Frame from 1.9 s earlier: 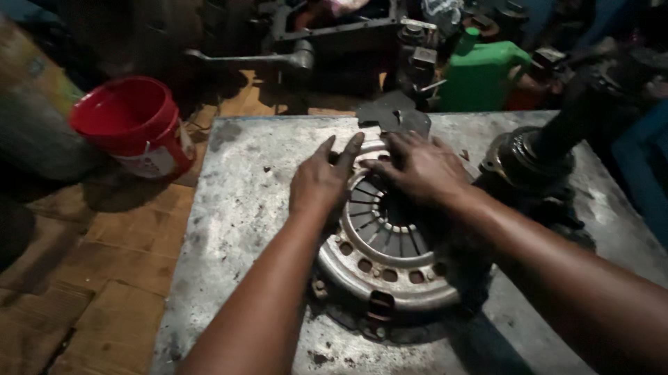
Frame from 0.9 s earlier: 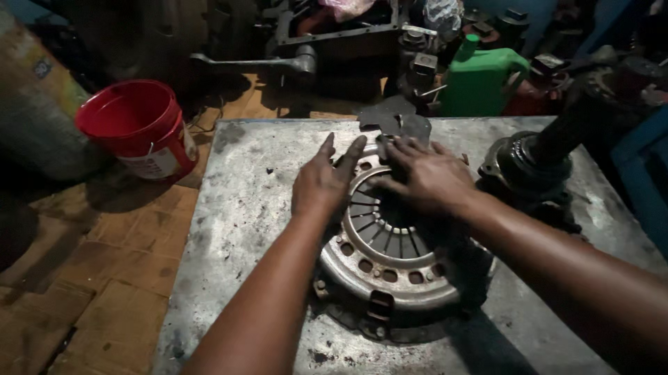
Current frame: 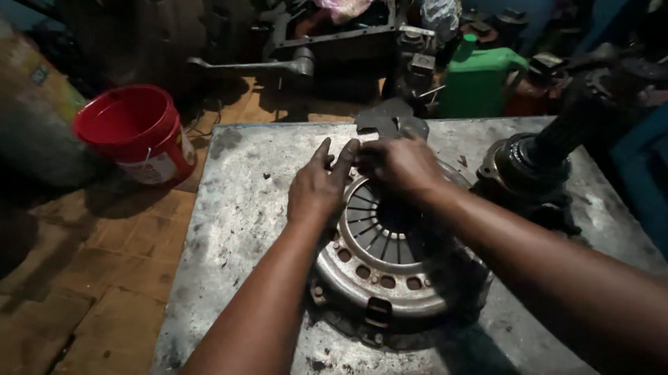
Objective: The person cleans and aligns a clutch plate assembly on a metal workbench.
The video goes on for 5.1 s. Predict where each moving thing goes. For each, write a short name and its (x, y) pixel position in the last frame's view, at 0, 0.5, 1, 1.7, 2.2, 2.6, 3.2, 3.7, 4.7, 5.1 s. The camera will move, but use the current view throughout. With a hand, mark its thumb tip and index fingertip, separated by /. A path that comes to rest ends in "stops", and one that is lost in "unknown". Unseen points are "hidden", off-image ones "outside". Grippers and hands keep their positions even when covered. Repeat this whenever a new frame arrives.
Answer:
small dark sandpaper piece: (368, 161) (390, 153) (408, 126) (383, 155) (384, 156) (393, 151) (355, 155) (372, 144) (405, 122) (386, 140)
left hand: (357, 145)/(324, 140) (357, 147)/(321, 144) (360, 149)/(325, 148) (352, 146)/(324, 147) (351, 144)/(325, 148) (351, 143)/(326, 145) (337, 137)/(318, 143) (339, 137)/(319, 140) (345, 145)/(324, 147) (340, 143)/(320, 147)
right hand: (373, 166)/(363, 149) (383, 167)/(382, 149) (405, 135)/(402, 120) (375, 167)/(372, 151) (381, 166)/(381, 158) (379, 162)/(381, 144) (351, 172)/(355, 148) (331, 185)/(334, 156) (401, 122)/(396, 117) (386, 148)/(379, 122)

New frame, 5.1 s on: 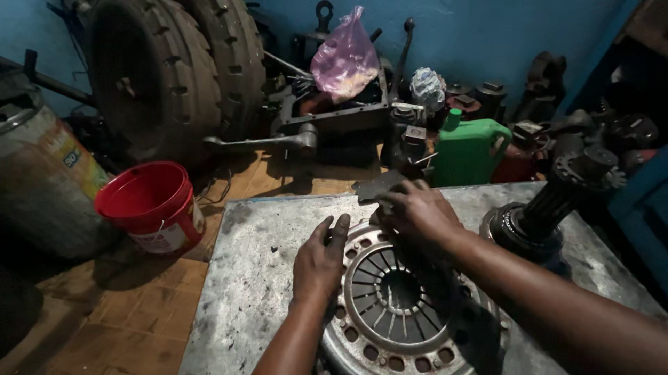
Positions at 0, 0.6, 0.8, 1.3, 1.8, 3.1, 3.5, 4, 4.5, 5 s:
small dark sandpaper piece: (387, 211) (397, 219) (372, 218) (371, 224) (376, 211) (369, 219) (375, 219) (380, 219) (371, 224) (367, 225)
left hand: (345, 219)/(327, 220) (344, 215)/(329, 217) (343, 214)/(333, 215) (342, 209)/(331, 217) (345, 215)/(332, 221) (343, 216)/(332, 220) (342, 216)/(329, 219) (353, 218)/(335, 220) (361, 215)/(344, 224) (341, 203)/(341, 220)
right hand: (388, 219)/(380, 196) (390, 235)/(394, 221) (343, 260)/(348, 223) (356, 253)/(362, 222) (367, 230)/(362, 211) (373, 226)/(369, 202) (375, 227)/(379, 201) (376, 230)/(374, 202) (367, 235)/(366, 213) (362, 237)/(366, 194)

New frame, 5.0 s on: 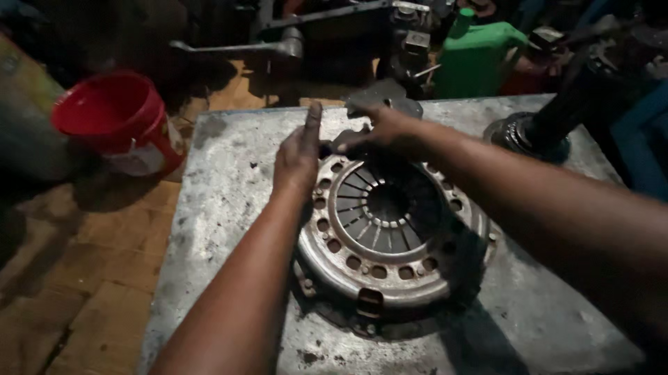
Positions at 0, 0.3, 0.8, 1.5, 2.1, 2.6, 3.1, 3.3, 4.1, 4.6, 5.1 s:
small dark sandpaper piece: (349, 141) (352, 137) (358, 133) (344, 145) (372, 134) (348, 140) (342, 136) (369, 131) (367, 133) (354, 135) (336, 137)
left hand: (313, 107)/(318, 134) (323, 110)/(319, 126) (313, 112)/(324, 139) (327, 110)/(315, 126) (324, 113)/(323, 134) (325, 112)/(320, 128) (316, 108)/(320, 128) (325, 108)/(315, 125) (317, 109)/(309, 126) (323, 110)/(319, 125) (315, 105)/(314, 124)
right hand: (343, 152)/(349, 106) (347, 151)/(354, 86) (356, 149)/(358, 85) (338, 158)/(340, 95) (363, 149)/(380, 86) (342, 154)/(353, 96) (338, 151)/(350, 93) (365, 145)/(383, 86) (358, 148)/(373, 85) (349, 148)/(359, 96) (327, 155)/(335, 90)

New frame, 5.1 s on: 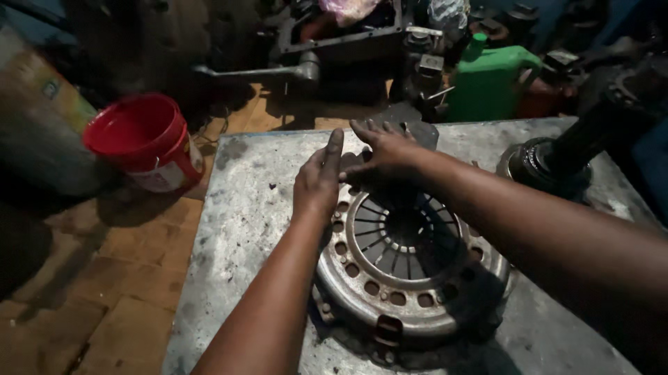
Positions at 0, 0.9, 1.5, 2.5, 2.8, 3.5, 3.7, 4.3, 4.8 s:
small dark sandpaper piece: (354, 164) (360, 165) (386, 156) (355, 167) (391, 159) (366, 166) (388, 159) (362, 170) (424, 161)
left hand: (337, 136)/(333, 151) (332, 138)/(324, 154) (344, 135)/(328, 145) (341, 139)/(330, 150) (341, 140)/(329, 152) (335, 144)/(331, 155) (339, 143)/(331, 156) (347, 140)/(334, 150) (350, 141)/(337, 153)
right hand: (345, 182)/(353, 118) (359, 181)/(369, 123) (379, 171)/(394, 111) (345, 186)/(356, 125) (382, 174)/(402, 122) (366, 180)/(380, 131) (381, 174)/(399, 122) (359, 183)/(368, 127) (416, 168)/(437, 123)

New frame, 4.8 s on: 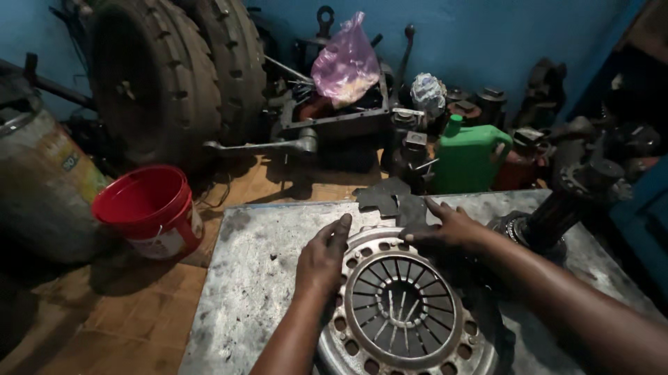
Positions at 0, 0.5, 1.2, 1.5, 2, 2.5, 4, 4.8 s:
small dark sandpaper piece: (416, 231) (401, 227) (372, 239) (376, 242) (379, 243) (408, 237) (366, 265) (380, 262)
left hand: (348, 219)/(336, 225) (346, 218)/(334, 226) (349, 219)/(337, 228) (353, 219)/(341, 226) (348, 222)/(337, 228) (346, 223)/(335, 229) (344, 239)/(335, 242) (344, 235)/(333, 238)
right hand: (409, 238)/(426, 195) (390, 237)/(407, 187) (377, 252)/(393, 211) (374, 253)/(387, 211) (381, 259)/(396, 207) (413, 253)/(398, 234) (380, 267)/(366, 261) (384, 267)/(362, 255)

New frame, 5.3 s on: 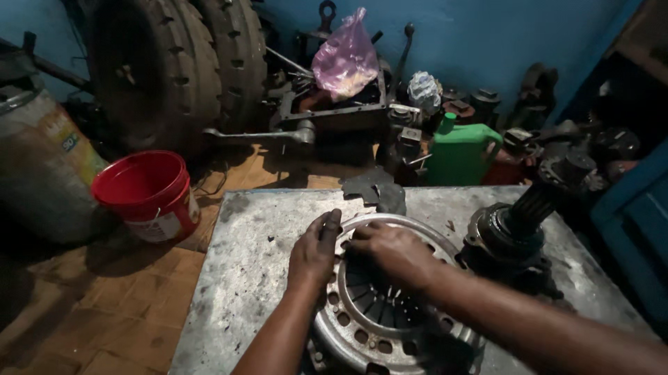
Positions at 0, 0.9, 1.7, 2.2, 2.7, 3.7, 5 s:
small dark sandpaper piece: (357, 250) (356, 238) (353, 239) (360, 240) (371, 234) (392, 236) (391, 234)
left hand: (335, 213)/(324, 218) (342, 216)/(326, 220) (332, 217)/(326, 221) (335, 216)/(327, 221) (331, 212)/(324, 217) (339, 216)/(328, 223) (345, 229)/(330, 221)
right hand: (372, 250)/(349, 244) (361, 248)/(345, 235) (366, 237)/(348, 230) (370, 246)/(346, 237) (373, 247)/(370, 237) (403, 241)/(386, 227) (402, 239)/(388, 231)

